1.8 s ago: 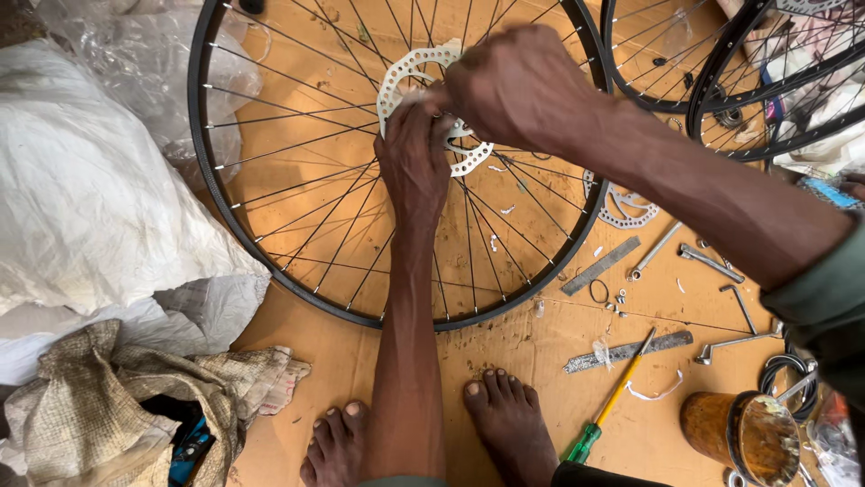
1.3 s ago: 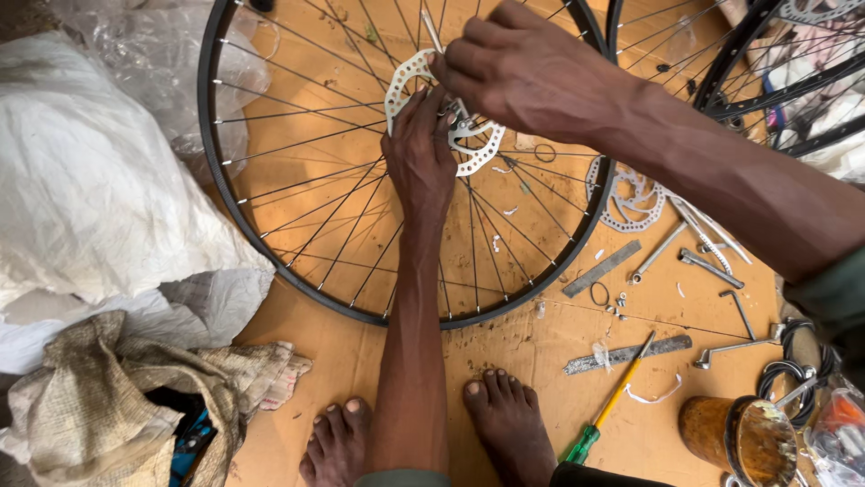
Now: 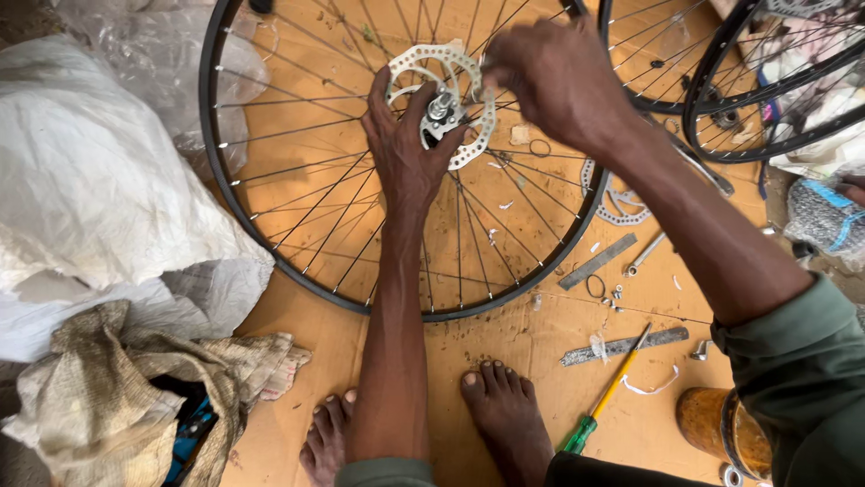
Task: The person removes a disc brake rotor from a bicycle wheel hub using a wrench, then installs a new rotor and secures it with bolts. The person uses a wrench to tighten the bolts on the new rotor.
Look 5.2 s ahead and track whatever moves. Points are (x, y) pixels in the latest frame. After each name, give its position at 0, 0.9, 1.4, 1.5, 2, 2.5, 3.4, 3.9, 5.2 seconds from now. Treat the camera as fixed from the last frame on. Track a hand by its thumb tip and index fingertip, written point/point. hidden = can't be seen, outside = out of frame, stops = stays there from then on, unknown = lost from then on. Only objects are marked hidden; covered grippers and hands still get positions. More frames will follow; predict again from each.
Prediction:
metal L-shaped socket wrench: (484, 84) (495, 53) (431, 106) (435, 90) (486, 116) (500, 49) (448, 117) (474, 73) (497, 97)
left hand: (467, 131)/(434, 85) (464, 126)/(436, 85) (473, 111)/(450, 79) (472, 105)/(468, 88) (474, 98)/(470, 104) (485, 117)/(480, 105) (469, 96)/(472, 90) (467, 102)/(466, 97) (475, 105)/(479, 101)
right hand: (490, 75)/(500, 75) (497, 92)/(478, 90) (462, 101)/(454, 81) (462, 99)/(472, 87) (491, 141)/(518, 156) (488, 76)/(533, 105) (471, 96)/(472, 63) (472, 75)/(486, 69) (518, 85)/(487, 49)

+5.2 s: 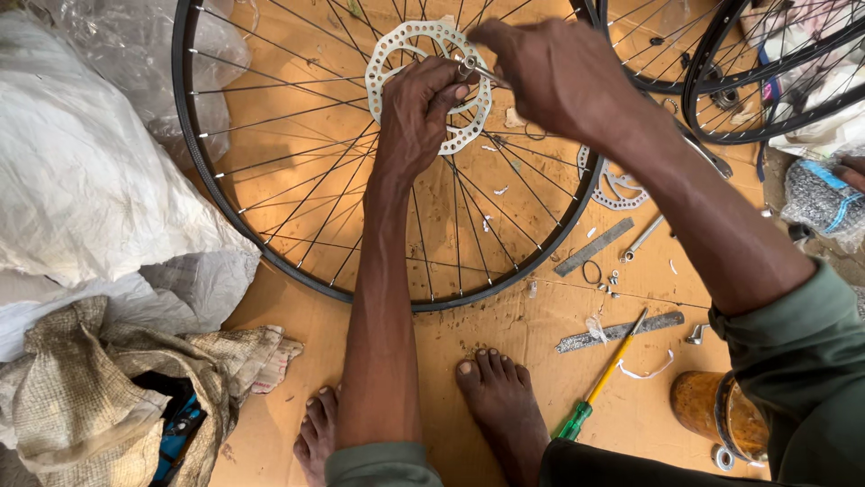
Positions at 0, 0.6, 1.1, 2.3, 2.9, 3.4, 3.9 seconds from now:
metal L-shaped socket wrench: (489, 76) (474, 60) (425, 99) (564, 132) (562, 270) (541, 43) (471, 23)
black spoked bicycle wheel with disc rotor: (392, 100) (393, 98) (395, 96) (402, 105) (410, 107) (400, 107) (396, 107)
left hand: (467, 85)/(470, 80) (470, 80)/(464, 84) (471, 77)/(465, 76) (390, 82)/(384, 91) (397, 135)/(387, 141) (458, 103)/(433, 51) (463, 105)/(447, 53)
right hand: (511, 63)/(478, 24) (508, 85)/(476, 50) (456, 87)/(494, 68) (578, 111)/(569, 106) (568, 279)/(573, 272) (546, 58)/(543, 49) (486, 30)/(483, 18)

